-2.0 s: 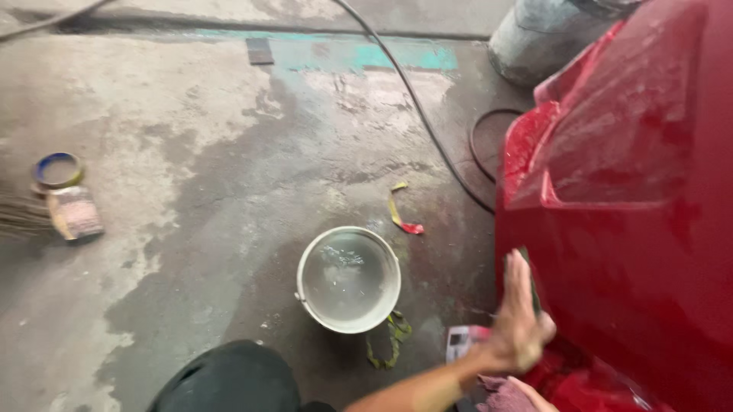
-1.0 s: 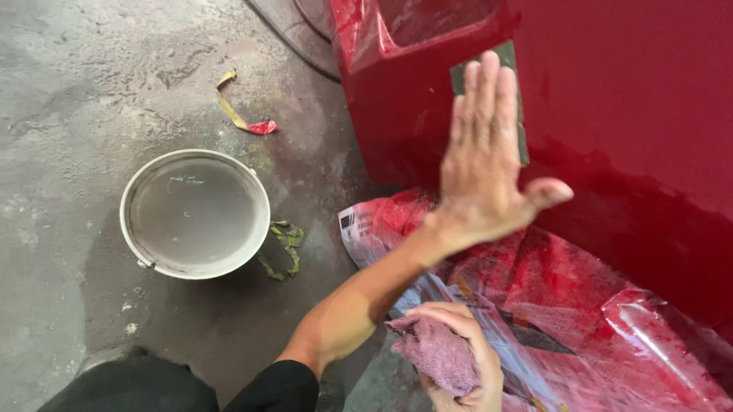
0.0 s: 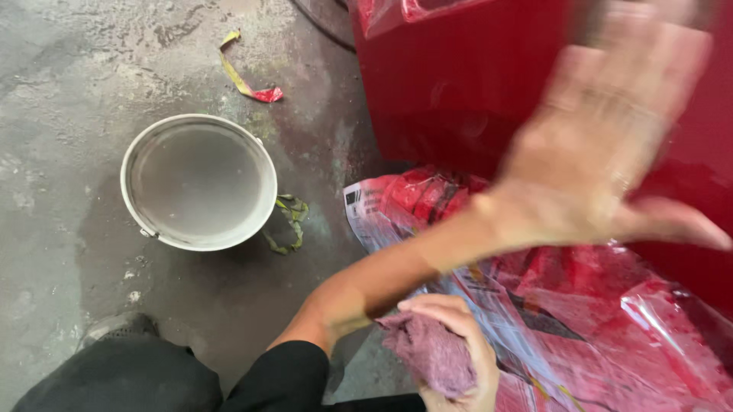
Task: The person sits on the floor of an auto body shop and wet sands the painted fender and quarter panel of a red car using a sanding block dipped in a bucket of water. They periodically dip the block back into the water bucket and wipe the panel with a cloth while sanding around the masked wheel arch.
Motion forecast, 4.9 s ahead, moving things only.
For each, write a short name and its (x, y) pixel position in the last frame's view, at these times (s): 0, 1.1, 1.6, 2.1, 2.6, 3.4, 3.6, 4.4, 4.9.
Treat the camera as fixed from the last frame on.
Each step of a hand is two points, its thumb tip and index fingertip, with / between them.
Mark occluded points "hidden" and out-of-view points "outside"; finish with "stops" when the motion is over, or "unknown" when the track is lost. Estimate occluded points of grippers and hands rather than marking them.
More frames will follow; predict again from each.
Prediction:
dark green sanding block: (636, 40) (378, 125) (398, 134) (520, 131) outside (586, 46) (576, 40) (511, 18) (362, 59)
pink cloth: (431, 350) (446, 357) outside outside outside (425, 373) (519, 383) (538, 378) (521, 381)
left hand: (614, 186)/(573, 68) (405, 113)/(396, 116) (441, 127)/(400, 120) (637, 246)/(571, 140) outside (655, 193)/(583, 85) (662, 164)/(597, 44) (560, 96)/(495, 19) (422, 66)/(396, 65)
right hand: (418, 354)/(432, 306) (415, 358)/(433, 318) outside/(457, 364) outside/(469, 391) outside/(448, 381) (404, 387)/(418, 332) (473, 373)/(498, 333) (505, 375)/(528, 343) (485, 374)/(503, 339)

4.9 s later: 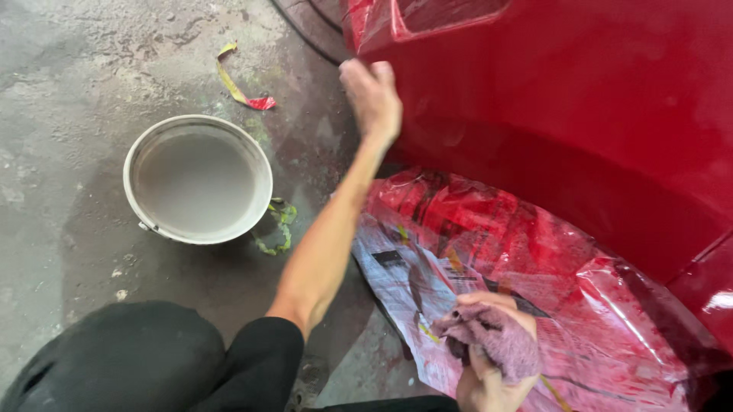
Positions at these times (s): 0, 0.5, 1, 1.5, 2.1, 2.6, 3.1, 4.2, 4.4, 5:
dark green sanding block: (353, 71) (384, 121) (453, 149) (373, 132) (475, 114) (525, 114) (680, 110) (363, 72) (434, 100) (377, 135)
pink cloth: (493, 339) (463, 366) outside outside outside outside outside (469, 345) (454, 330) (449, 346)
left hand: (406, 79)/(383, 78) (406, 112)/(373, 118) (456, 145)/(409, 128) (402, 122)/(378, 129) (561, 193)/(516, 119) (634, 235)/(581, 127) (695, 239)/(662, 107) (399, 74)/(362, 61) (437, 117)/(394, 82) (402, 129)/(370, 131)
right hand: (462, 334)/(477, 306) (437, 352)/(457, 327) (447, 407)/(472, 374) (456, 394)/(484, 373) (454, 404)/(487, 385) outside/(484, 389) outside/(480, 381) (446, 344)/(459, 312) (432, 329)/(445, 300) (433, 346)/(442, 315)

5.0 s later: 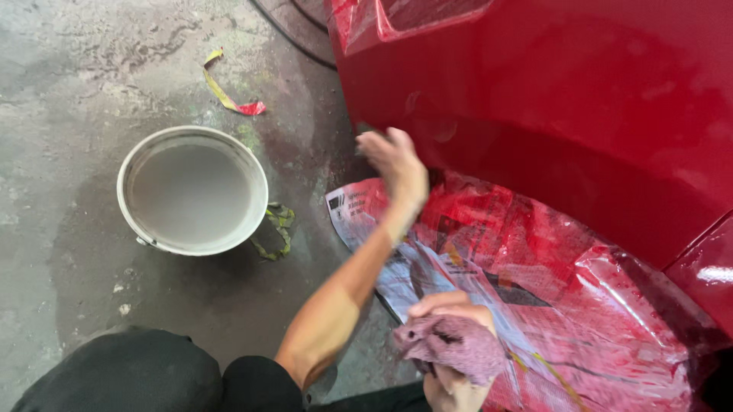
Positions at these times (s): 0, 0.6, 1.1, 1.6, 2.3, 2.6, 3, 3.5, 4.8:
dark green sanding block: (369, 137) (629, 203) (644, 119) (500, 41) outside outside (639, 155) hidden (351, 130)
pink cloth: (451, 346) (468, 391) (494, 396) (489, 356) outside outside outside outside (447, 337)
left hand: (394, 130)/(362, 134) (607, 268)/(587, 172) (637, 234)/(599, 118) (535, 139)/(491, 66) outside outside outside/(686, 152) (671, 136)/(599, 106) (385, 112)/(348, 107)
right hand: (435, 347)/(443, 315) (453, 398)/(462, 358) (488, 391)/(488, 351) (462, 352)/(473, 319) outside/(441, 389) outside outside outside (432, 337)/(438, 302)

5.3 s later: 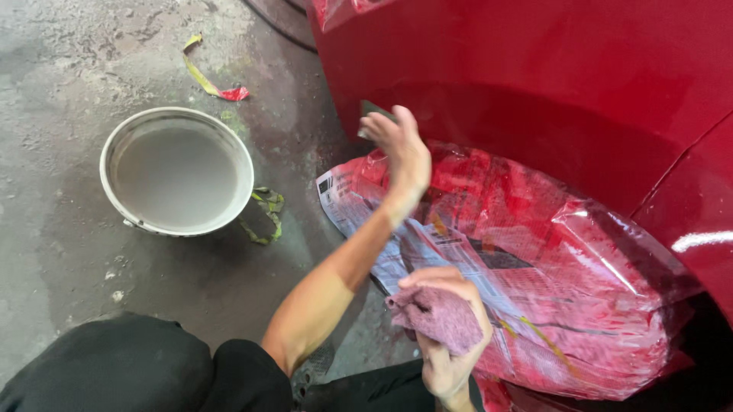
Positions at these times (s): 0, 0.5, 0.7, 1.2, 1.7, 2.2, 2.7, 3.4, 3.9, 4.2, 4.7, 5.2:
dark green sanding block: (376, 119) (372, 105) (539, 121) outside (592, 36) (389, 9) (324, 47) (530, 118) (584, 161) (436, 87) (662, 116) (540, 49)
pink cloth: (438, 317) (466, 361) (466, 358) (471, 357) (436, 347) (423, 317) (417, 304) (376, 356) (392, 376) (441, 384) (459, 376) (472, 359)
left hand: (386, 111)/(362, 118) (419, 113)/(365, 94) (572, 227)/(558, 126) (714, 266)/(723, 120) (626, 153)/(582, 31) (455, 15)/outside (365, 43)/(326, 35) (558, 190)/(506, 103) (572, 220)/(560, 150) (519, 144)/(451, 86) (661, 251)/(639, 133) (580, 148)/(529, 58)
right hand: (418, 315)/(427, 287) (447, 361)/(459, 323) (446, 359)/(456, 317) (448, 346)/(472, 321) (418, 334)/(436, 308) (398, 297)/(415, 277) (397, 287)/(409, 266) (360, 334)/(377, 305) (376, 356)/(396, 327) (407, 360)/(432, 334) (438, 356)/(458, 328) (440, 331)/(468, 316)

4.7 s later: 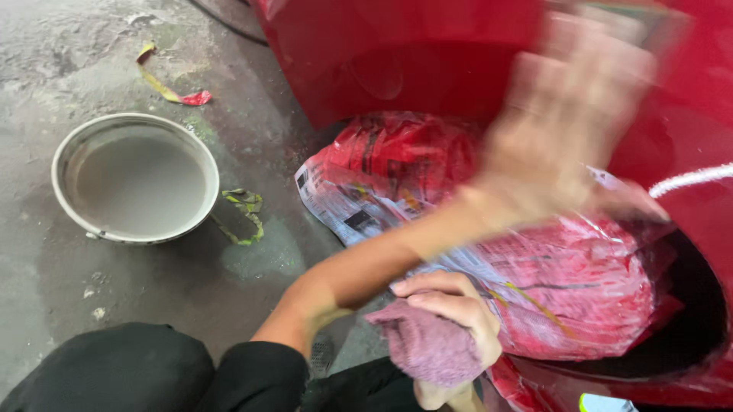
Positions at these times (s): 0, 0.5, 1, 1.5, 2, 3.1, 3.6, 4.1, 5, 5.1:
dark green sanding block: (609, 48) outside (450, 1) (306, 79) hidden (281, 116) (265, 116) (242, 111) (257, 128) (247, 124)
pink cloth: (428, 343) (444, 326) (421, 271) (408, 250) (369, 239) (677, 47) (469, 51) (328, 106) outside outside
left hand: (628, 190)/(590, 71) (535, 97)/(469, 10) (477, 84)/(408, 7) (327, 74)/(305, 81) (304, 104)/(322, 123) (247, 107)/(273, 108) (231, 112)/(254, 110) (209, 112)/(233, 106) (230, 124)/(248, 118) (224, 123)/(245, 119)
right hand: (406, 327)/(423, 295) (410, 302)/(436, 283) (398, 262)/(413, 241) (381, 258)/(393, 226) (364, 249)/(361, 216) (653, 98)/outside (452, 85)/(464, 27) (330, 125)/(313, 86) (651, 21)/outside (582, 12)/outside

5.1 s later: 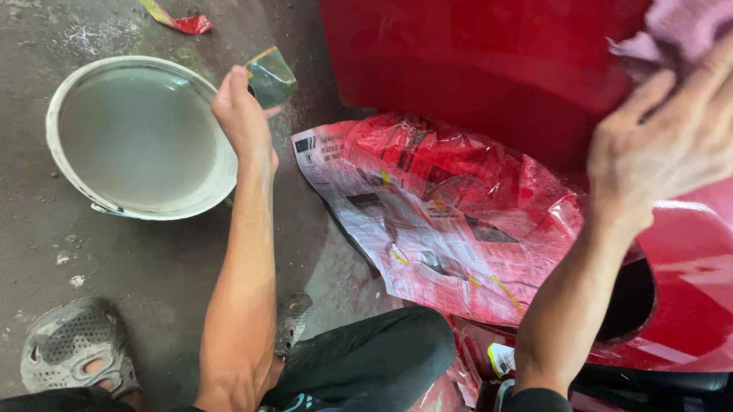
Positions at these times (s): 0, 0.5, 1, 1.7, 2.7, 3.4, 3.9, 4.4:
dark green sanding block: (269, 77) (269, 71) (244, 58) (241, 44) (278, 55) (279, 26) (320, 51) (262, 51)
pink cloth: (681, 32) (483, 21) (372, 14) (328, 54) outside outside outside outside
left hand: (245, 72)/(265, 68) (232, 66)/(251, 59) (203, 54)/(224, 45) (205, 42)/(229, 39) (244, 48)/(270, 47) (242, 22)/(267, 18) (271, 36)/(296, 34) (216, 34)/(237, 25)
right hand: (659, 93)/outside (461, 34)/outside (376, 45)/outside (322, 66)/(315, 26) outside outside (712, 140)/outside (585, 23)/outside

